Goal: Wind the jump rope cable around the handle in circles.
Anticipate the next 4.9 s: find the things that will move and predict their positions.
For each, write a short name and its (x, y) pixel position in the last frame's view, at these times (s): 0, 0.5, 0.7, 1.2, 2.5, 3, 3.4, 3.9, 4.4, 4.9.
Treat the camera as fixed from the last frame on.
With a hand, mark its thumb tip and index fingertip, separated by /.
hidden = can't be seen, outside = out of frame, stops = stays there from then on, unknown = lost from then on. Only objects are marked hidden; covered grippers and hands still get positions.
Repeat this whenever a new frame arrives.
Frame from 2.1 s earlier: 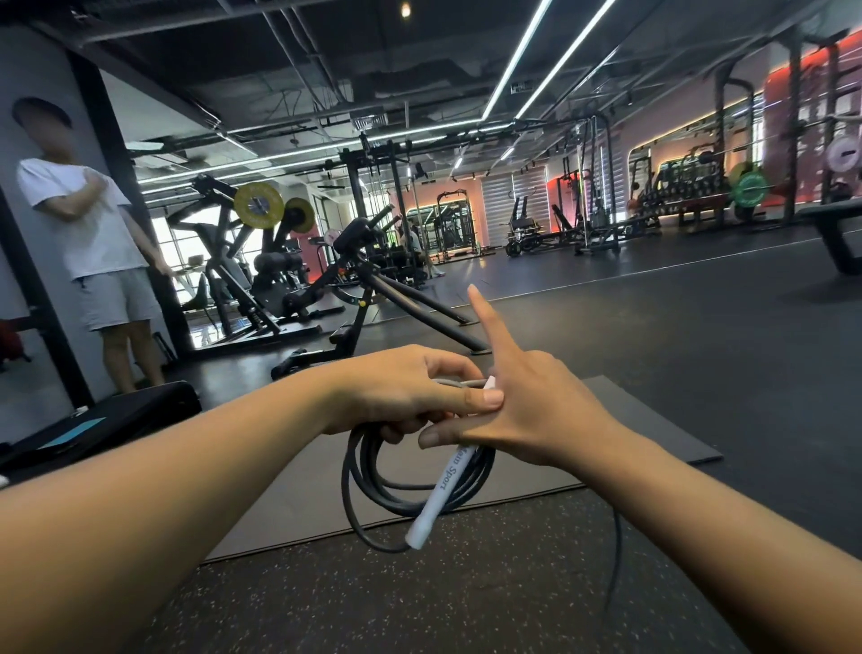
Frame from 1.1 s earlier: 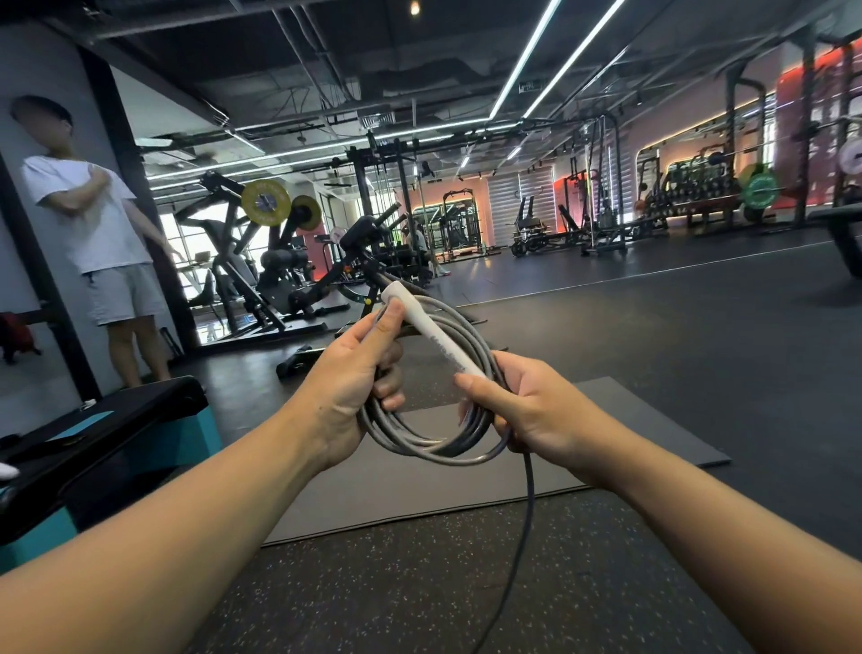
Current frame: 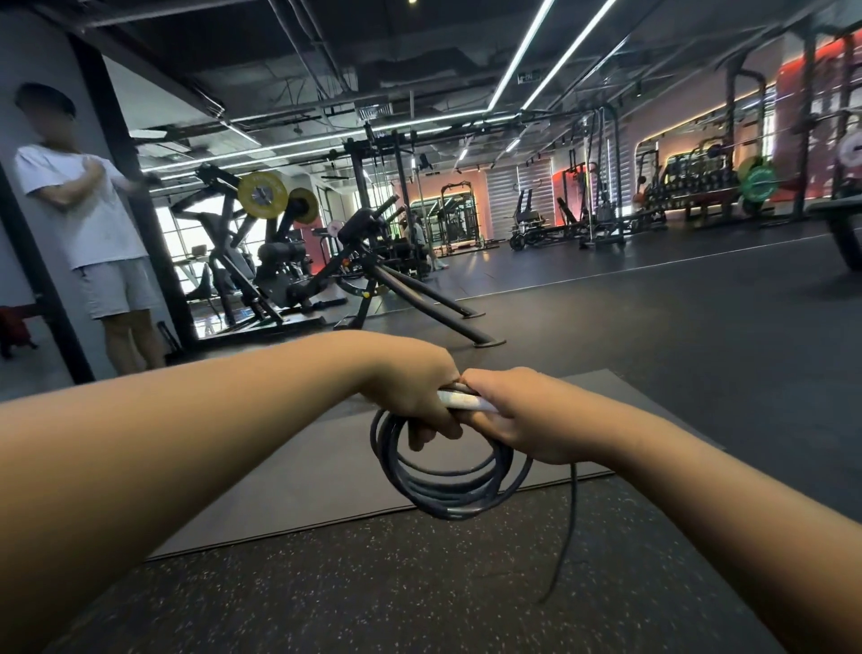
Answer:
gray jump rope with white handle: (450, 452) (439, 420) (453, 365) (440, 342) (424, 405) (419, 456) (425, 481) (429, 493) (433, 396) (432, 380)
left hand: (454, 431)/(441, 431) (468, 373)/(432, 392) (444, 321)/(425, 349) (397, 308)/(415, 334) (504, 326)/(471, 329) (486, 374)/(453, 414) (469, 427)/(463, 418) (491, 465)/(464, 452) (453, 339)/(437, 353) (403, 319)/(396, 335)
right hand: (463, 417)/(470, 415) (512, 332)/(512, 388) (525, 305)/(494, 361) (466, 340)/(465, 362) (470, 364)/(485, 377) (451, 395)/(477, 356) (445, 407)/(474, 359) (447, 349)/(466, 368) (482, 335)/(460, 362) (447, 355)/(445, 347)

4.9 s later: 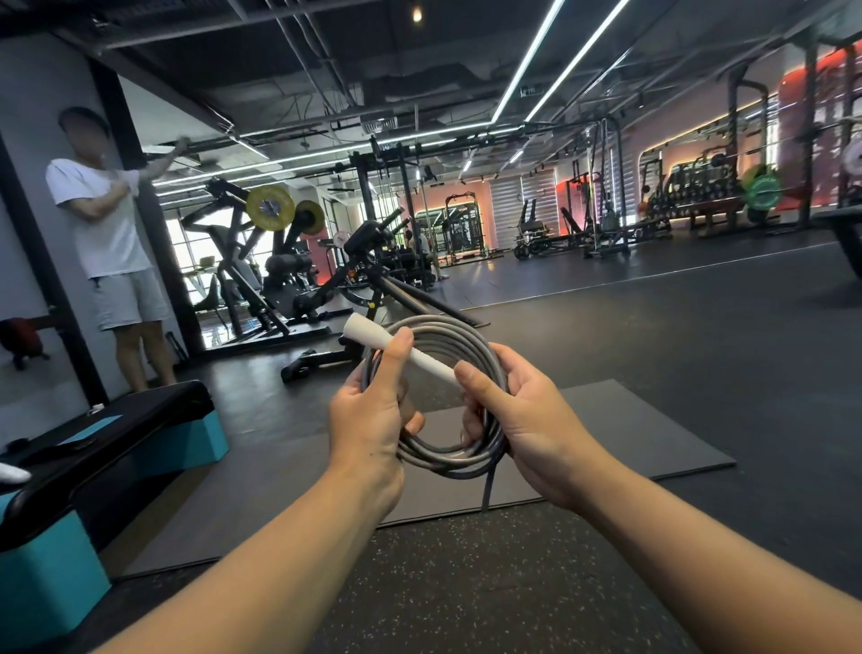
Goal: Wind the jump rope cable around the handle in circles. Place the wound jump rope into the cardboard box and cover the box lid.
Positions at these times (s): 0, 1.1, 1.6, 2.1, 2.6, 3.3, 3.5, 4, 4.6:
gray jump rope with white handle: (439, 394) (438, 478) (153, 579) hidden hidden outside outside outside hidden
left hand: (411, 335)/(405, 350) (438, 446)/(430, 448) (202, 529)/(205, 511) outside unknown
right hand: (454, 370)/(452, 361) (435, 400)/(430, 408) (226, 488)/(218, 459) outside unknown

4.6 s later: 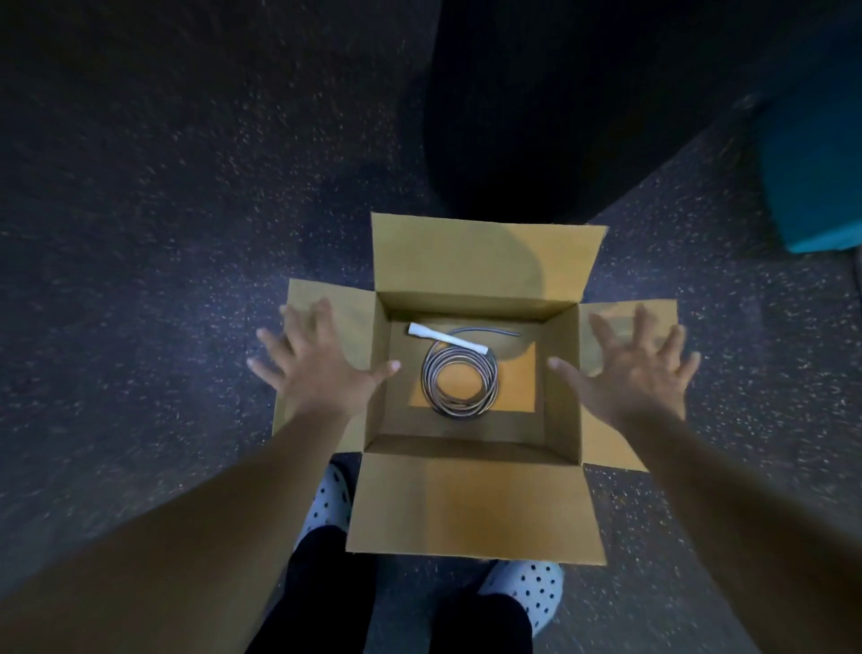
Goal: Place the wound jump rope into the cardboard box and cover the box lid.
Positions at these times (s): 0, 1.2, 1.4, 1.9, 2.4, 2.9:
left hand: (397, 356)/(315, 295) (480, 415)/(470, 347) (515, 535)/(508, 389) (455, 509)/(510, 449) (444, 381)/(461, 351) (448, 367)/(461, 345)
right hand: (554, 357)/(602, 310) (497, 402)/(498, 351) (503, 345)/(510, 285) (499, 299)/(510, 232) (489, 391)/(479, 371) (504, 381)/(485, 366)

